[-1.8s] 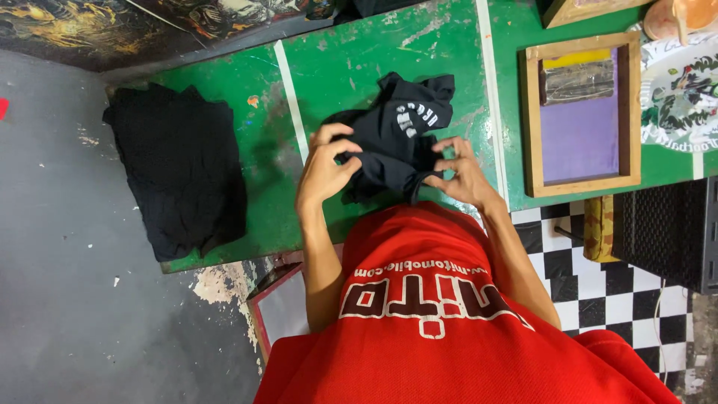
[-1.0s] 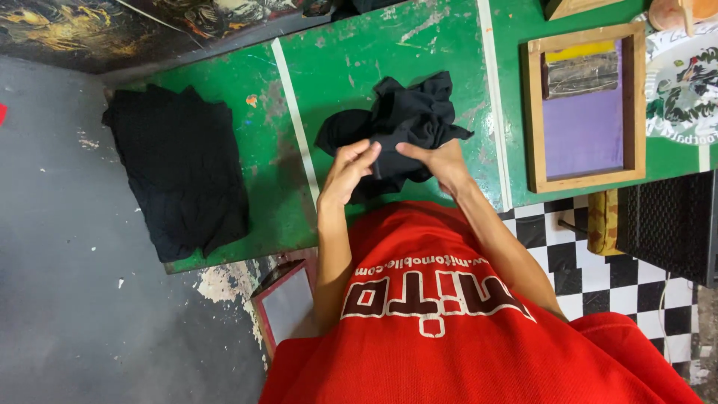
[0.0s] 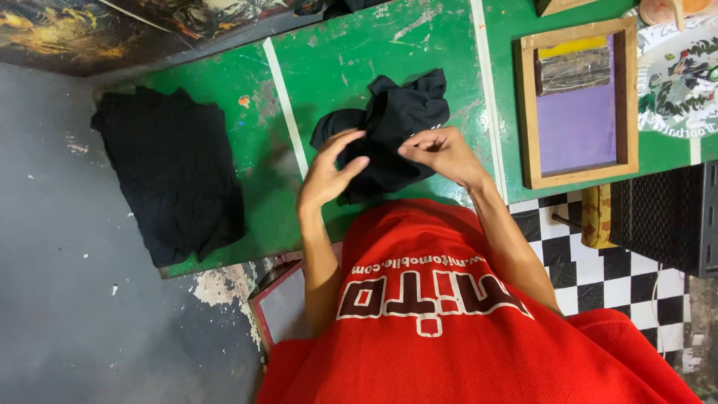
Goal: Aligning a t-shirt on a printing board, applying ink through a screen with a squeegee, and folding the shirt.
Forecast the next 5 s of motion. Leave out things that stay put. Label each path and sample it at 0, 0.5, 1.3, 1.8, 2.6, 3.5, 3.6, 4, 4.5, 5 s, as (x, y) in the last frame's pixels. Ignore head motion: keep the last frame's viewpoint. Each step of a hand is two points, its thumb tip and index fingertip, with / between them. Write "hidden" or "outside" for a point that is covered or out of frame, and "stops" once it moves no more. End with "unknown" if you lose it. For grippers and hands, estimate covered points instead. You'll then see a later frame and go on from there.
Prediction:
black t-shirt with white print: (390, 132) (388, 129) (385, 135) (387, 124) (384, 137) (385, 143) (385, 134) (395, 130) (392, 126) (407, 129)
left hand: (366, 160)/(361, 133) (375, 150)/(378, 145) (353, 145)/(362, 129) (381, 150)/(387, 135) (323, 118)/(330, 112) (378, 124)/(382, 114) (392, 146)/(376, 108) (369, 136)/(371, 132) (389, 139)/(391, 140) (392, 135)/(388, 137)
right hand: (401, 153)/(401, 148) (398, 155)/(401, 154) (442, 109)/(440, 102) (392, 128)/(416, 89) (410, 117)/(407, 119) (379, 129)/(370, 112) (383, 124)/(376, 115) (463, 94)/(461, 90) (402, 136)/(401, 132) (487, 93)/(483, 94)

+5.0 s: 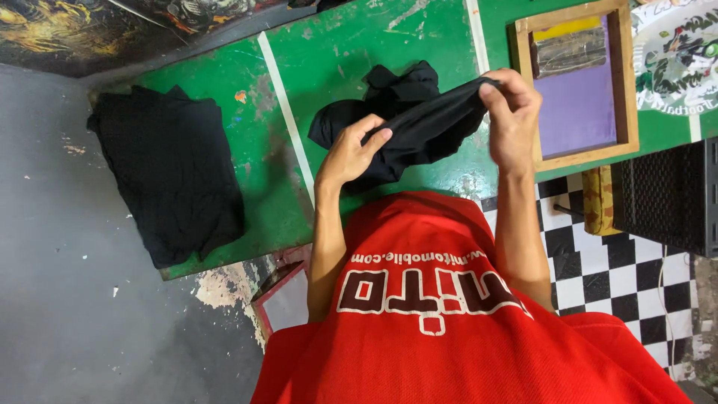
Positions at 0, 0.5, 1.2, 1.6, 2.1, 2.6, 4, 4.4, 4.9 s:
black t-shirt with white print: (404, 123) (387, 127) (386, 126) (384, 124) (389, 129) (387, 136) (381, 152) (384, 163) (385, 167)
left hand: (389, 130)/(386, 133) (386, 136)/(374, 124) (396, 146)/(382, 144) (394, 152)/(382, 146) (383, 138)/(384, 131) (364, 146)/(360, 148) (356, 170)/(357, 174) (369, 153)/(368, 154) (388, 152)/(360, 170)
right hand: (483, 84)/(479, 86) (402, 129)/(397, 124) (407, 134)/(406, 128) (395, 145)/(392, 139) (405, 141)/(404, 138) (447, 110)/(446, 111) (437, 146)/(434, 148) (391, 150)/(393, 154) (405, 171)/(388, 129)

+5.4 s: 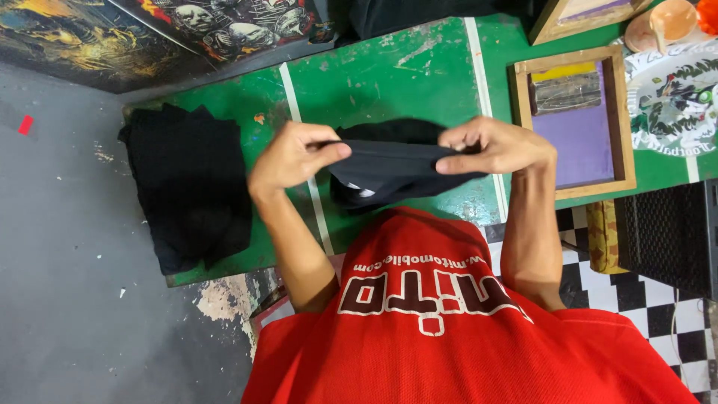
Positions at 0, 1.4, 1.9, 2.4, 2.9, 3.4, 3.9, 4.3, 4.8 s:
black t-shirt with white print: (398, 165) (414, 128) (409, 135) (407, 151) (386, 145) (389, 145) (394, 137) (395, 145) (392, 148)
left hand: (345, 149)/(343, 157) (378, 132)/(365, 145) (394, 150)/(382, 139) (380, 152)/(395, 149) (339, 139)/(384, 139) (352, 145)/(361, 136) (390, 159)/(389, 141) (364, 153)/(358, 126) (333, 160)/(347, 129)
right hand: (445, 165)/(447, 171) (435, 131)/(440, 64) (462, 62)/(470, 56) (467, 159)/(402, 164) (433, 125)/(414, 107) (412, 141)/(384, 172) (387, 143)/(405, 135) (433, 132)/(435, 137) (425, 161)/(426, 138)

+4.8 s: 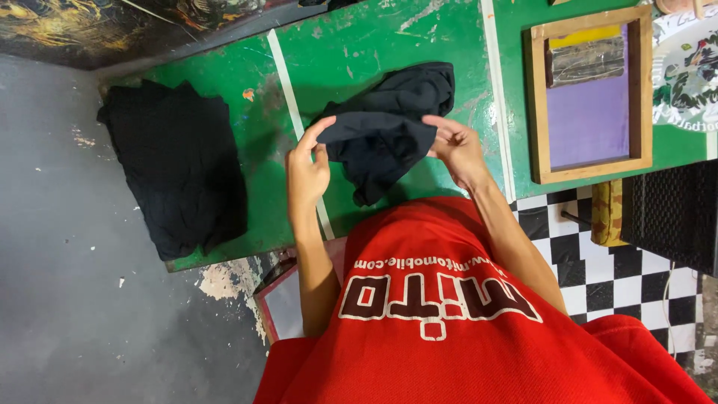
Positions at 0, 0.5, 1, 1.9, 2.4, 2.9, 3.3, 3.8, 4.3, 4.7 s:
black t-shirt with white print: (387, 132) (394, 135) (399, 130) (400, 119) (397, 124) (401, 123) (402, 122) (402, 133) (406, 122) (396, 131)
left hand: (322, 148)/(336, 115) (343, 138)/(340, 141) (367, 158)/(371, 147) (396, 154)/(401, 131) (396, 167)/(385, 163) (398, 168)/(398, 156) (395, 161)/(388, 124) (366, 145)/(372, 134) (409, 161)/(412, 166) (399, 170)/(376, 105)
right hand: (423, 144)/(425, 118) (448, 107)/(399, 138) (389, 150)/(407, 124) (395, 151)/(391, 146) (414, 157)/(408, 155) (403, 163)/(398, 158) (399, 156)/(397, 153) (463, 93)/(451, 90) (426, 130)/(442, 110) (414, 125)/(412, 112)

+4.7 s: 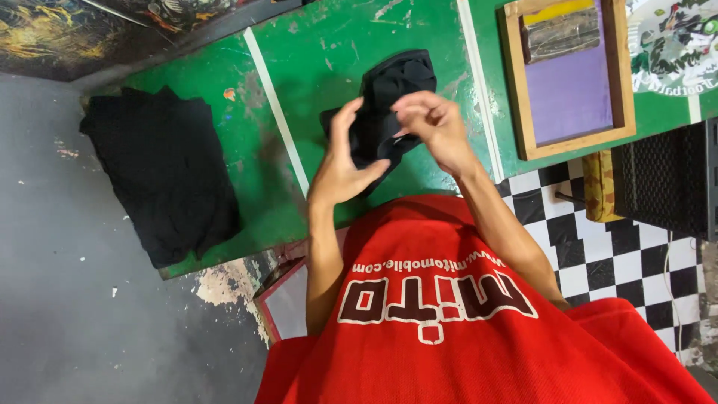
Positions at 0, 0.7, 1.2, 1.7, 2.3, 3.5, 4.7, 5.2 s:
black t-shirt with white print: (381, 121) (393, 134) (393, 146) (404, 144) (427, 164) (398, 160) stops
left hand: (386, 160)/(358, 95) (376, 130)/(395, 125) (286, 147)/(293, 124) (339, 133)/(355, 113) (409, 161)/(401, 151) (331, 132)/(343, 147) (361, 177)/(372, 172) (359, 145)/(366, 152)
right hand: (400, 115)/(397, 101) (416, 130)/(425, 121) (447, 139)/(437, 122) (399, 159)/(402, 147) (407, 157)/(406, 159) (414, 185)/(411, 187) (420, 159)/(420, 154) (425, 166)/(429, 170)

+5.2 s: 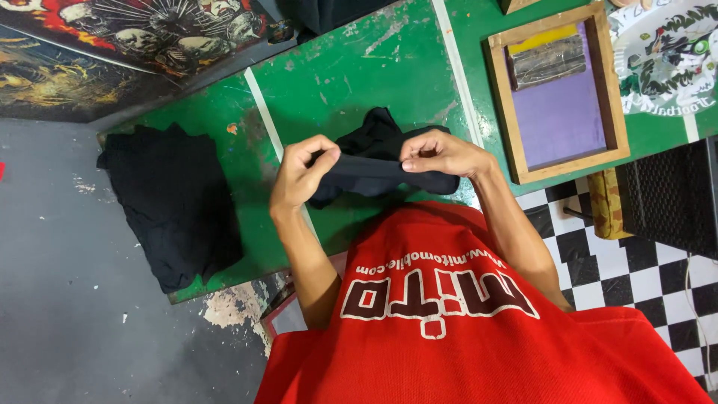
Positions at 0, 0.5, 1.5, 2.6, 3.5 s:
left hand: (338, 149)/(345, 155) (370, 170)/(373, 148) (371, 155)/(376, 158) (386, 132)/(393, 131) (389, 149)/(382, 155)
right hand: (403, 168)/(407, 172) (387, 165)/(388, 160) (396, 160)/(395, 157) (401, 111)/(413, 94) (395, 151)/(415, 160)

